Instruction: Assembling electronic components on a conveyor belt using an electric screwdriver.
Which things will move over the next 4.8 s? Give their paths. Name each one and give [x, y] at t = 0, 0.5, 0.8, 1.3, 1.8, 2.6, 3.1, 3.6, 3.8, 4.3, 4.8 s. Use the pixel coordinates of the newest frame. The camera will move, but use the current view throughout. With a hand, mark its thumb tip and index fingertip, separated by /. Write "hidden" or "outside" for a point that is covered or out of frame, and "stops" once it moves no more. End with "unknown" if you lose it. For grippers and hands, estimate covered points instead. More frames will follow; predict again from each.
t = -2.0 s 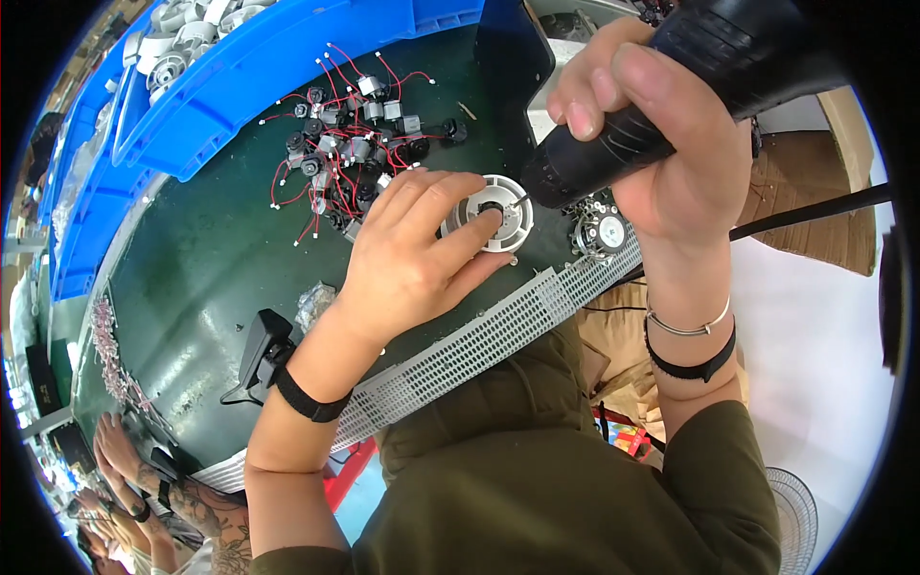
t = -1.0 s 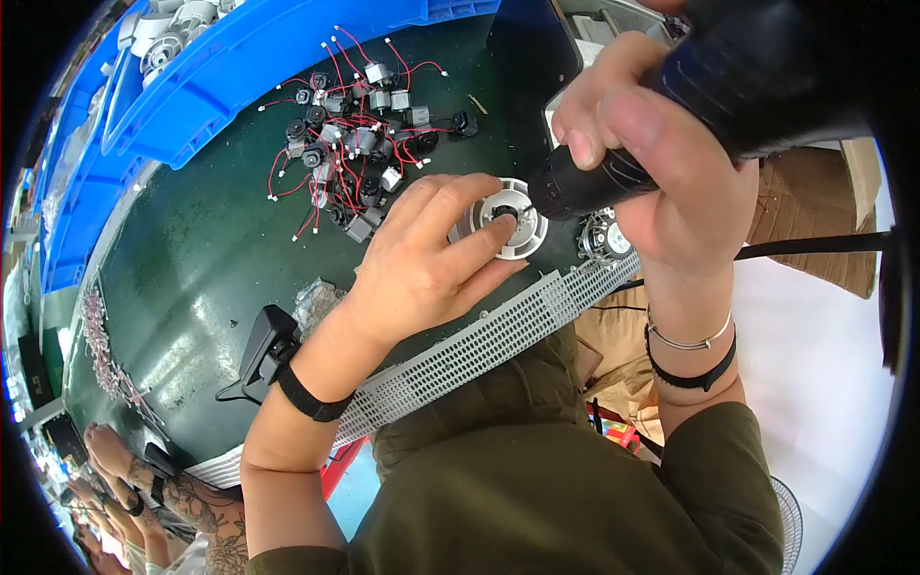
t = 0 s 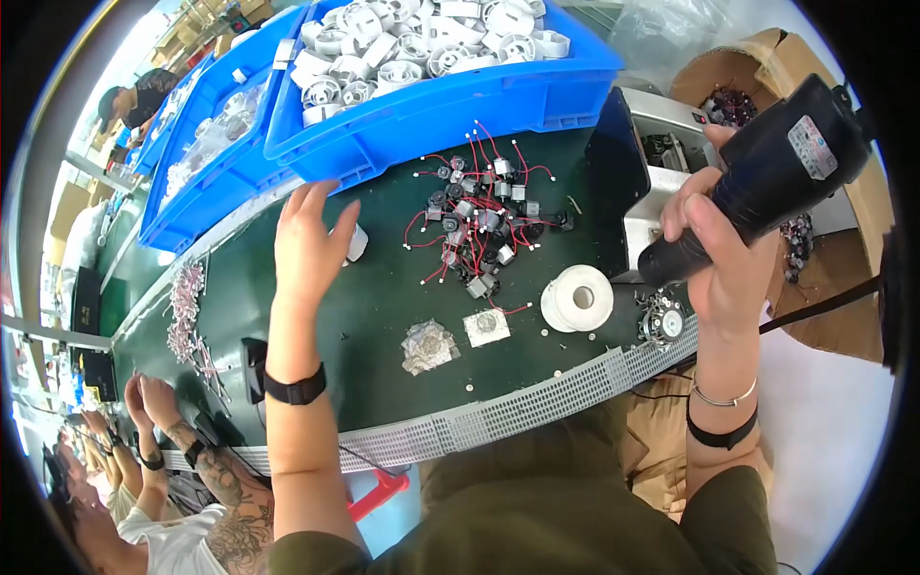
white round plastic housing: hidden hidden hidden hidden [380, 44] [596, 287] stops
small gray motor with red wire: hidden hidden [491, 184] [549, 285] [592, 284] [639, 262] [631, 271] [609, 278] stops
left hand: [367, 217]/[352, 188] [415, 136]/[413, 138] [474, 168]/[475, 166] [412, 75]/[405, 72] [408, 53]/[389, 27] [597, 323]/[589, 295] stops
right hand: [688, 197]/[700, 124] [651, 163]/[690, 117] [519, 250]/[528, 185] [552, 298]/[551, 274] [598, 297]/[603, 271] [644, 273]/[650, 249] [633, 281]/[642, 259] [617, 295]/[622, 270] [615, 290]/[619, 267] [610, 295]/[615, 274] [611, 299]/[617, 276]

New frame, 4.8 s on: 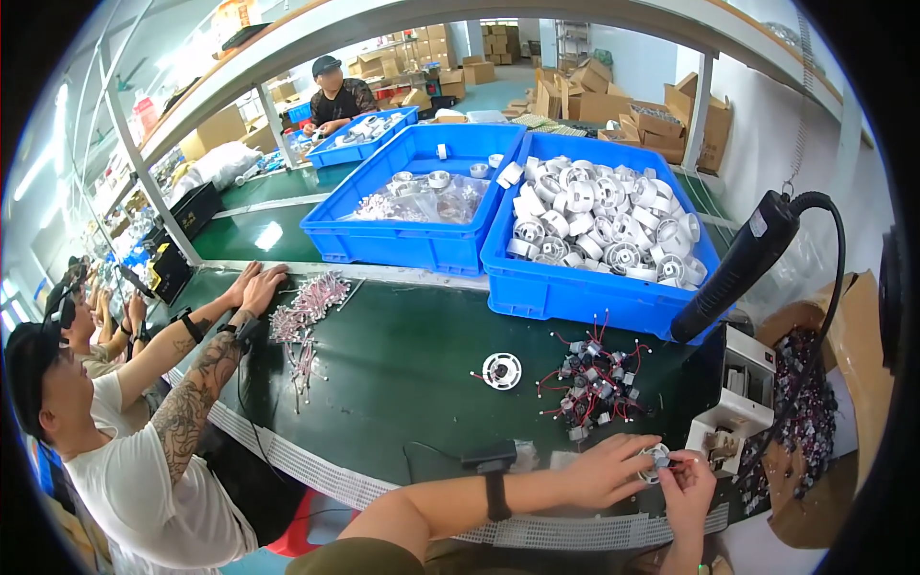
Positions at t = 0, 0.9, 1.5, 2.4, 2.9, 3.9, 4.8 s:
black electric screwdriver: [740, 263] [740, 263] [740, 263] [740, 263] [740, 263] [781, 445] [772, 447]
small gray motor with red wire: [661, 459] [659, 462] [682, 444] [661, 461] [651, 460] stops
left hand: [639, 488]/[648, 467] [636, 489]/[655, 451] [630, 477]/[650, 435] [633, 488]/[647, 448] [636, 491]/[646, 455] [615, 485]/[640, 463] [619, 486]/[640, 462]
right hand: [658, 475]/[670, 460] [663, 475]/[671, 457] [677, 456]/[685, 434] [647, 474]/[662, 462] [736, 365]/[750, 353] [785, 415]/[805, 384] [786, 430]/[805, 385]

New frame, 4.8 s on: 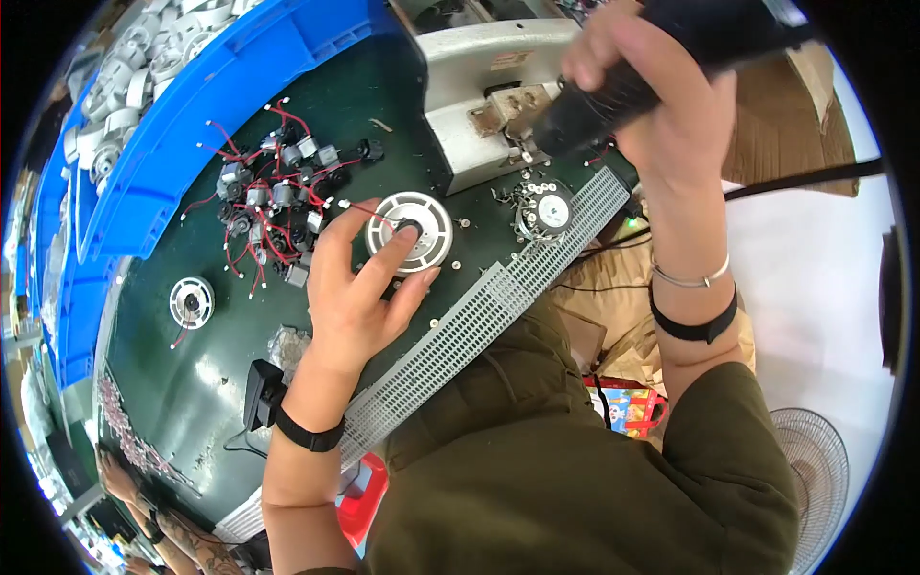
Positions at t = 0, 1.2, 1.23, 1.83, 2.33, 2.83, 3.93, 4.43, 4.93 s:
black electric screwdriver: [661, 60] [606, 59] [605, 56] [583, 36] outside outside outside stops
white round plastic housing: [408, 231] [430, 221] [429, 222] [433, 220] [169, 293] hidden [135, 322] stops
small gray motor with red wire: [408, 230] [427, 221] [426, 222] [429, 220] [166, 291] hidden [132, 321] stops
left hand: [427, 269]/[412, 228] [446, 260]/[426, 227] [446, 260]/[426, 227] [454, 256]/[429, 225] [182, 301]/[164, 289] [128, 119]/[124, 105] [232, 302]/[163, 267] [231, 309]/[167, 276] [227, 302]/[183, 287]
right hand: [657, 18]/outside [377, 80]/outside [370, 85]/outside [424, 91]/[385, 7] outside outside [259, 166]/[257, 163] [262, 137]/[255, 140] [244, 176]/[248, 162]

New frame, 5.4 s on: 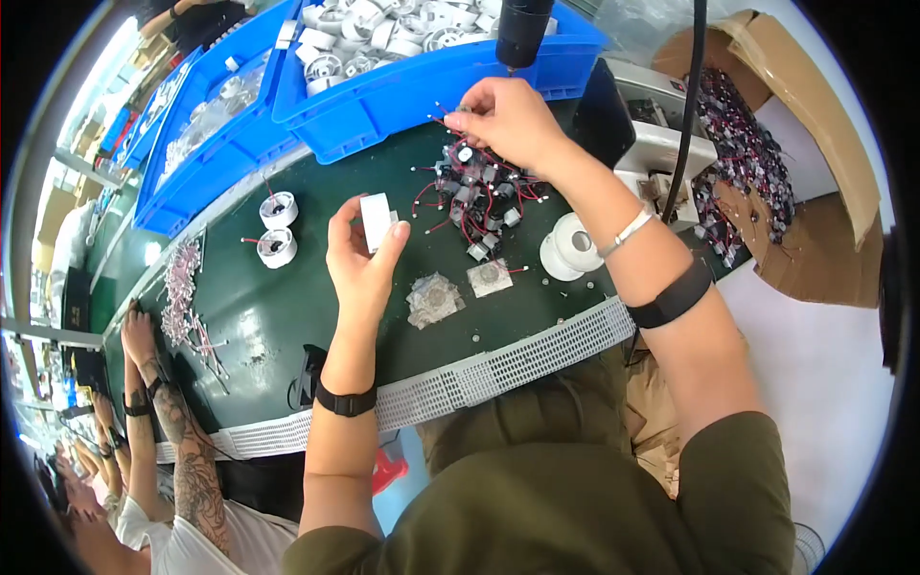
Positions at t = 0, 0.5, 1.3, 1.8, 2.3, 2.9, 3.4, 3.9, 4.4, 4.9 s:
white round plastic housing: [377, 223] [402, 228] [445, 152] [467, 152] [480, 162] [474, 154] [481, 159] [484, 155] [468, 133] [585, 241]
small gray motor with red wire: [464, 118] [527, 146] [538, 167] [557, 157] [554, 160] [533, 198] [558, 171] [584, 157] [613, 142] [637, 206]
left hand: [403, 228]/[365, 198] [429, 235]/[390, 190] [433, 126]/[461, 136] [493, 152]/[491, 141] [493, 166]/[494, 163] [482, 156]/[481, 152] [495, 167]/[498, 159] [496, 161]/[498, 160] [498, 137]/[499, 134] [596, 294]/[595, 210]
right hand: [447, 122]/[458, 116] [522, 154]/[523, 135] [523, 176]/[511, 167] [554, 165]/[541, 154] [550, 169]/[538, 156] [539, 198]/[521, 193] [559, 176]/[542, 169] [535, 214]/[523, 206] [617, 157]/[611, 129] [642, 219]/[641, 184]

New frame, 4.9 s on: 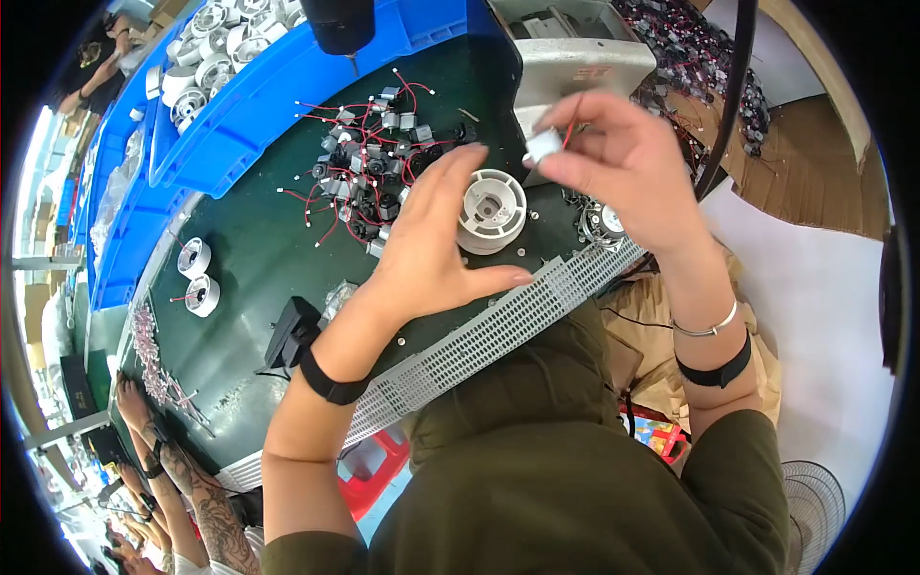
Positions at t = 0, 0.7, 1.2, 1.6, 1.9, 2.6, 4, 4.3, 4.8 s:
black electric screwdriver: [339, 22] outside outside hidden [714, 51] [715, 76] [732, 146] [718, 158] [651, 78]
small gray motor with red wire: [543, 145] [495, 199] [498, 209] [498, 205] [481, 204] [481, 213] hidden hidden [491, 204]
left hand: [521, 262]/[494, 160] [513, 238]/[475, 166] [508, 247]/[499, 211] [506, 244]/[498, 202] [489, 243]/[484, 202] [492, 253]/[483, 211] [538, 233]/[539, 220] [544, 233]/[537, 221] [496, 253]/[488, 209]
right hand: [553, 161]/[544, 114] [502, 217]/[498, 186] unknown

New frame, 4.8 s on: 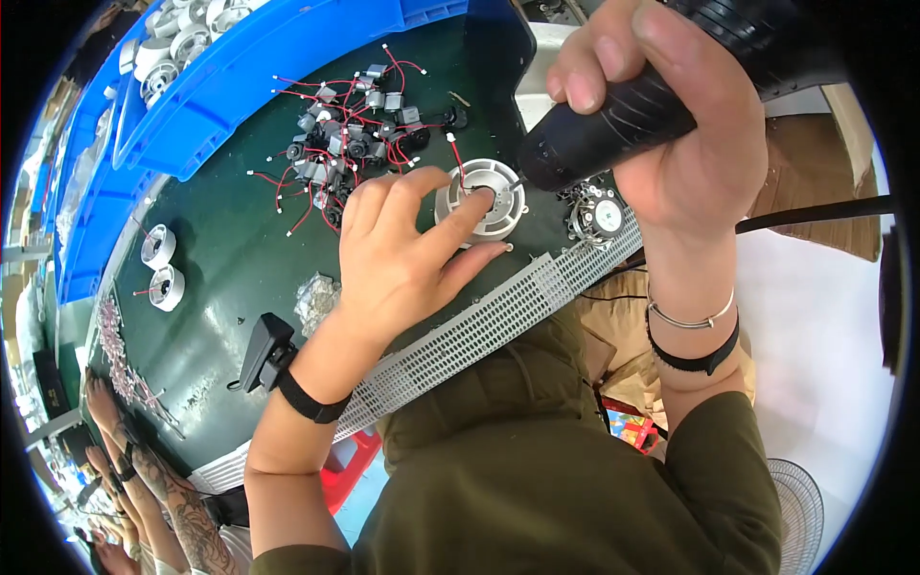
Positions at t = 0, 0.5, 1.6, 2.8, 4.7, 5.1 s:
black electric screwdriver: [683, 83] [678, 89] [688, 112] [639, 76] outside outside
tangled pair of small gray wired motors: hidden hidden hidden hidden [313, 79] [269, 60]
left hand: [484, 247]/[481, 201] [496, 212]/[496, 193] [497, 210]/[474, 213] [485, 240]/[483, 203] [301, 62]/[299, 68] [229, 31]/[241, 35]
right hand: [599, 34]/[584, 33] [662, 119]/outside [570, 90]/[551, 73] [523, 38]/outside [531, 13]/outside outside

